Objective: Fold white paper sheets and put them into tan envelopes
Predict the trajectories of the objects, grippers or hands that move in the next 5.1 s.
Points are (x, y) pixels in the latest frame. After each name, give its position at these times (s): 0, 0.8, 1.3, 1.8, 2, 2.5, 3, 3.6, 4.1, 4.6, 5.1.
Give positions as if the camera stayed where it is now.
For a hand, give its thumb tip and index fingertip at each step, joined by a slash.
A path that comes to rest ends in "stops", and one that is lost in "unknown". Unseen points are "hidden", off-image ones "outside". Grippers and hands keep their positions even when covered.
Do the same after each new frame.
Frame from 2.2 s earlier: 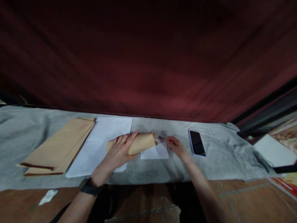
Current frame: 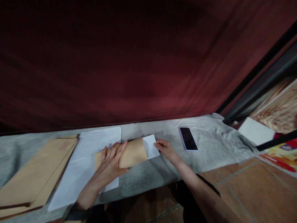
tan envelope: (123, 155) (130, 155) (130, 155) (131, 154) (133, 152) (139, 139) (139, 139) (138, 140) (145, 137) (144, 144) (144, 143)
small folded white paper: (148, 148) (150, 142) (151, 142) hidden hidden hidden hidden hidden hidden hidden hidden
left hand: (125, 166)/(126, 143) (132, 165)/(133, 142) (132, 166)/(134, 142) (133, 165)/(134, 142) (133, 162)/(134, 142) (132, 147)/(131, 148) (145, 151)/(143, 149) (147, 152)/(146, 148) (144, 151)/(141, 146) unknown
right hand: (154, 144)/(154, 148) (149, 147)/(149, 150) (149, 149)/(148, 150) unknown

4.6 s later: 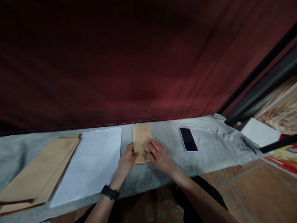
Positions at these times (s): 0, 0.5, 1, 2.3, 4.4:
tan envelope: (143, 144) (143, 144) (143, 144) (143, 144) (152, 136)
right hand: (150, 155)/(148, 144) (147, 158)/(146, 147) (152, 156)/(146, 149) (152, 171)/(150, 157) unknown

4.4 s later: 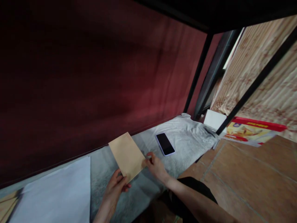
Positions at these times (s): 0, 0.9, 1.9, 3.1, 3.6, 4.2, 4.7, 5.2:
tan envelope: (128, 155) (148, 148) stops
white paper sheet: hidden hidden outside (110, 195) (118, 181) stops
left hand: (131, 175)/(126, 169) (148, 164)/(145, 155) (73, 212)/(78, 206) (88, 192)/(85, 180) (97, 186)/(95, 175) (121, 182)/(116, 172) (114, 191)/(106, 180) (119, 196)/(114, 183)

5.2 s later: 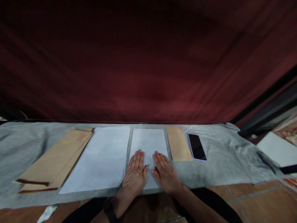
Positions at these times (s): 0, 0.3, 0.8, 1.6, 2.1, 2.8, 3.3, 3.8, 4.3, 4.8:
white paper sheet: (148, 157) (148, 157) (148, 157) (148, 157) (148, 157) (148, 154) (149, 151) (150, 147) stops
left hand: (146, 166)/(144, 154) (145, 163)/(141, 153) (147, 146)/(148, 137) (146, 161)/(148, 148) (151, 181)/(152, 162) (138, 179)/(146, 175) (136, 168)/(140, 158) unknown
right hand: (153, 171)/(154, 156) (157, 167)/(157, 154) (149, 146)/(149, 139) (150, 162)/(150, 150) (159, 166)/(157, 153) (166, 188)/(158, 168) (168, 158)/(165, 160) (167, 148)/(165, 148) (165, 143)/(165, 138) (157, 145)/(156, 137)

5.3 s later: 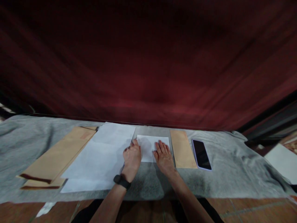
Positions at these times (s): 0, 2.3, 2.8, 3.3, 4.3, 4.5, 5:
stack of tan envelopes: (60, 157) hidden hidden (63, 152) (68, 152) stops
right hand: (155, 152)/(156, 143) (155, 153)/(156, 145) (155, 153)/(156, 145) (155, 154)/(156, 145) (157, 157)/(155, 146) (155, 158)/(154, 148) (162, 157)/(163, 147)

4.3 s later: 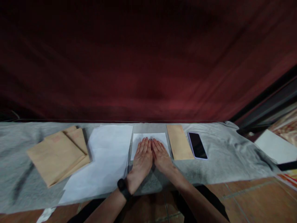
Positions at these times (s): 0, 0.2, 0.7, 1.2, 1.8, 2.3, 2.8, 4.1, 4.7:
left hand: (148, 152)/(149, 141) (151, 146)/(148, 137) (145, 145)/(140, 137) (159, 161)/(158, 148) (157, 166)/(152, 150) (155, 164)/(152, 150) (151, 161)/(151, 149) stops
right hand: (155, 152)/(153, 142) (153, 153)/(151, 144) (160, 151)/(161, 142) (161, 154)/(159, 144) (157, 161)/(157, 148) (165, 150)/(164, 142) (168, 147)/(168, 139) (196, 144)/(204, 140) (192, 144)/(200, 138)

